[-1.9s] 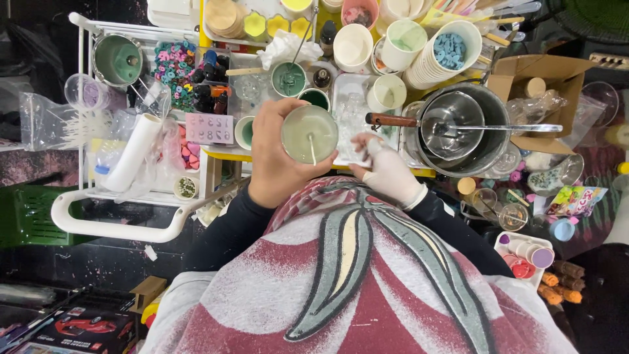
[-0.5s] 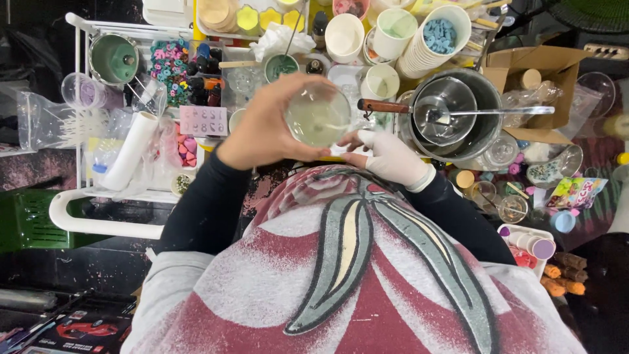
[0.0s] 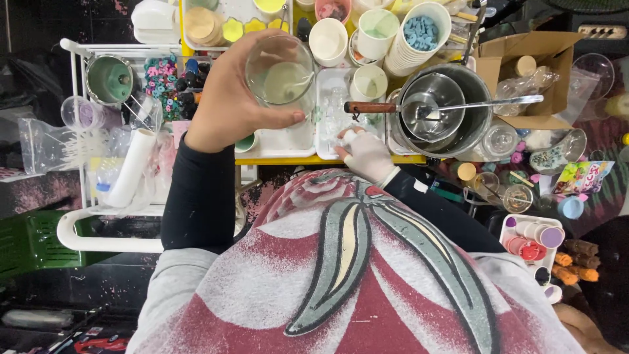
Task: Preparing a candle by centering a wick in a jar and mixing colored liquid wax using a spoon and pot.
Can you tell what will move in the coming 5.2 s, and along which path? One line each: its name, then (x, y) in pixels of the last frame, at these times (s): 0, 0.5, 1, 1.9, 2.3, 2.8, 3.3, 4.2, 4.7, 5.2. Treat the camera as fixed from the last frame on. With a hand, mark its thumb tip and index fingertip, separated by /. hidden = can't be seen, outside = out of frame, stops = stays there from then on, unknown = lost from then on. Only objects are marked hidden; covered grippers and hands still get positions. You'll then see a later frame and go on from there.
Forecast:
glass candle jar with pale wax and wick: (280, 72) (270, 90) (281, 98) (338, 137) (353, 157) (350, 162) (347, 163) (344, 161) (307, 142) (300, 142)
left hand: (301, 116)/(289, 36) (291, 127)/(276, 58) (299, 134)/(283, 64) (344, 170)/(347, 101) (356, 185)/(367, 122) (349, 190)/(358, 128) (351, 190)/(362, 129) (345, 190)/(354, 137) (318, 169)/(314, 116) (308, 170)/(305, 118)
right hand: (337, 149)/(340, 139) (334, 150)/(338, 143) (339, 152)/(338, 145) (358, 153)/(348, 140) (377, 173)/(361, 158) (363, 173)/(361, 166) (380, 181)/(358, 172) (414, 167)/(408, 158) (364, 163)/(360, 152) (344, 143)/(351, 129)

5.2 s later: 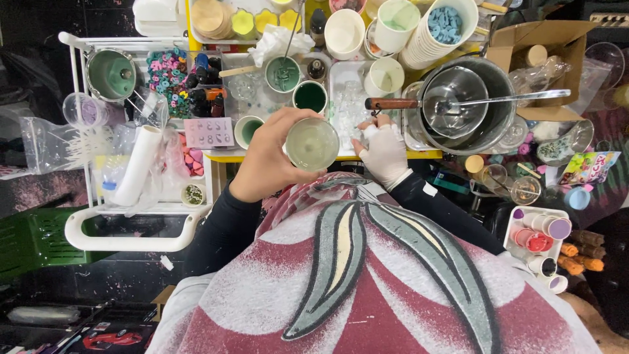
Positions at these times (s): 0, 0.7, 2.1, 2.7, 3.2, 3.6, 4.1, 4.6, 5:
glass candle jar with pale wax and wick: (313, 145) (306, 153) (309, 151) (311, 151) (312, 148) (313, 146) (339, 154) (353, 152) (353, 151)
left hand: (321, 174)/(319, 120) (314, 179)/(310, 125) (319, 179)/(311, 122) (319, 177)/(313, 122) (320, 176)/(316, 121) (323, 176)/(319, 121) (343, 181)/(346, 125) (361, 177)/(362, 119) (360, 180)/(360, 121)
right hand: (354, 143)/(361, 129) (351, 145)/(359, 137) (352, 142)/(361, 127) (353, 146)/(356, 137) (353, 152)/(355, 141) (363, 157)/(360, 143) (386, 153)/(396, 137) (343, 160)/(357, 141) (342, 155)/(352, 144)

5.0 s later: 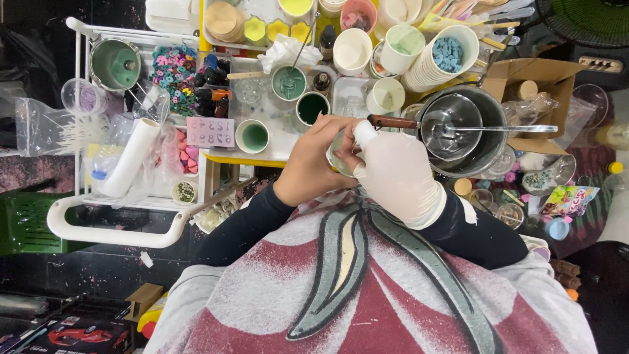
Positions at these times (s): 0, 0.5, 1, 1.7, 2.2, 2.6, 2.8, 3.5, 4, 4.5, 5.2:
glass candle jar with pale wax and wick: (350, 152) (357, 156) (339, 148) (288, 101) (280, 131) (276, 138) (276, 136) (275, 134) (276, 131) (274, 128) (274, 123)
left hand: (354, 182)/(360, 124) (358, 184)/(362, 129) (343, 176)/(347, 119) (305, 143)/(306, 72) (299, 149)/(279, 108) (294, 150)/(273, 119) (295, 150)/(273, 120) (294, 147)/(270, 117) (291, 144)/(271, 116) (294, 143)/(272, 114) (289, 138)/(268, 109)
right hand: (340, 155)/(350, 146) (386, 137)/(393, 123) (436, 132)/(444, 124) (407, 130)/(381, 119) (440, 134)/(450, 114) (428, 125)/(438, 113) (428, 125)/(440, 111) (426, 128)/(437, 108) (425, 131)/(439, 129) (429, 138)/(438, 135) (425, 124)/(429, 121)

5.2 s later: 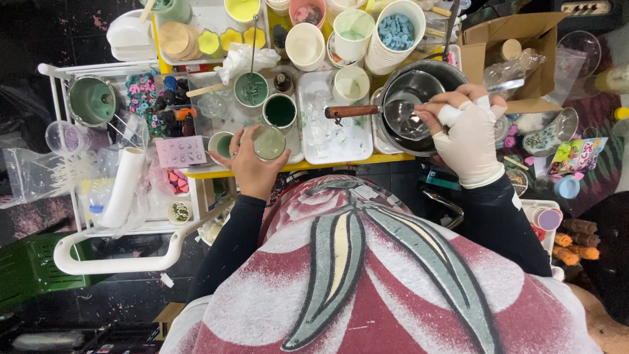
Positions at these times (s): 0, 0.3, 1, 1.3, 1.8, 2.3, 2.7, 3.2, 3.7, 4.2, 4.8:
glass candle jar with pale wax and wick: (268, 143) (268, 142) (277, 159) stops
left hand: (286, 153)/(260, 129) (290, 156)/(244, 122) (281, 159)/(244, 136) (279, 156)/(249, 135) (268, 153)/(244, 132) (252, 158)/(226, 138) (248, 157)/(234, 139) (234, 169)/(222, 139) (248, 170)/(236, 139) (249, 169)/(241, 142) (242, 171)/(230, 150)
right hand: (420, 118)/(423, 114) (422, 118)/(427, 96) (411, 127)/(428, 118) (423, 131)/(424, 128) (426, 128)/(435, 125) (440, 122)/(442, 117) (468, 107)/(471, 88) (444, 131)/(466, 114) (424, 139)/(435, 134) (424, 140)/(427, 136) (427, 141)/(404, 118)

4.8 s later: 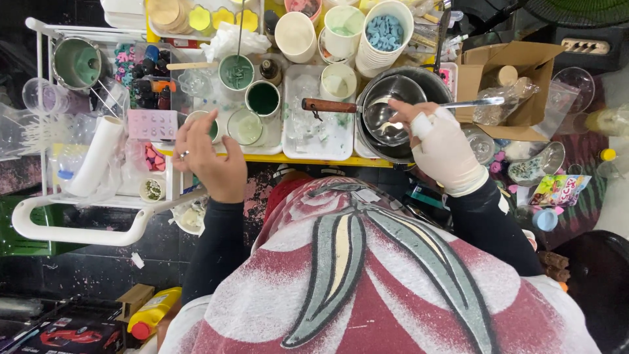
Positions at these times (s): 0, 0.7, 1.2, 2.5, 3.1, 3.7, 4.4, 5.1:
long metal spoon: (442, 106) (442, 106) (442, 106) (424, 139) (384, 157) (405, 143) (431, 137) (447, 128)
small steel pot with wooden handle: (393, 110) (393, 110) (393, 110) (379, 113) (374, 113) (391, 99) stops
left hand: (225, 137)/(214, 112) (350, 108)/(351, 88) (349, 108)/(345, 84) (314, 103)/(306, 94) (317, 105)/(311, 96) (332, 93)/(328, 85) stops
right hand: (413, 132)/(393, 103) (430, 138)/(441, 113) (468, 121)/(500, 89) (445, 150)/(445, 157) (397, 200)/(401, 185) (429, 178)/(426, 174) (463, 144)/(457, 161) (481, 139)/(472, 154)

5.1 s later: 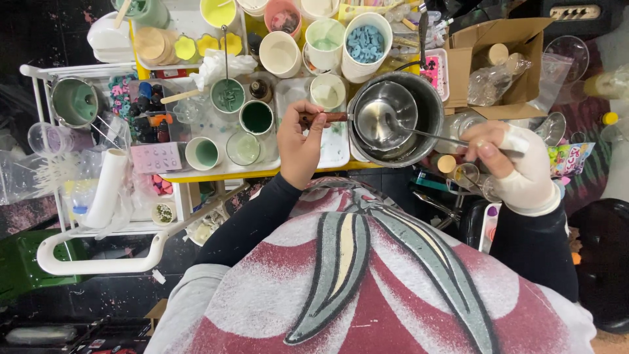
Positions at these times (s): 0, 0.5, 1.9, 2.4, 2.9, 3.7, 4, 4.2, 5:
long metal spoon: (444, 140) (461, 113) (454, 150) (430, 150) (442, 129) (430, 90) (434, 90) (421, 103) (397, 119)
left hand: (323, 115)/(317, 109) (324, 113)/(317, 106) (327, 114)/(320, 108) (327, 115)/(319, 108) (327, 116)/(320, 109) (325, 112)/(317, 97) (286, 130)/(264, 108) (208, 158)/(191, 131) (195, 166)/(170, 134)
right hand: (482, 147)/(474, 160) (534, 100)/(498, 116) (495, 157)/(477, 162) (441, 158)/(444, 162) (461, 126)/(462, 134) (464, 64)/(451, 81) (472, 67)/(459, 86) (462, 78)/(451, 90) (437, 118)/(431, 121)

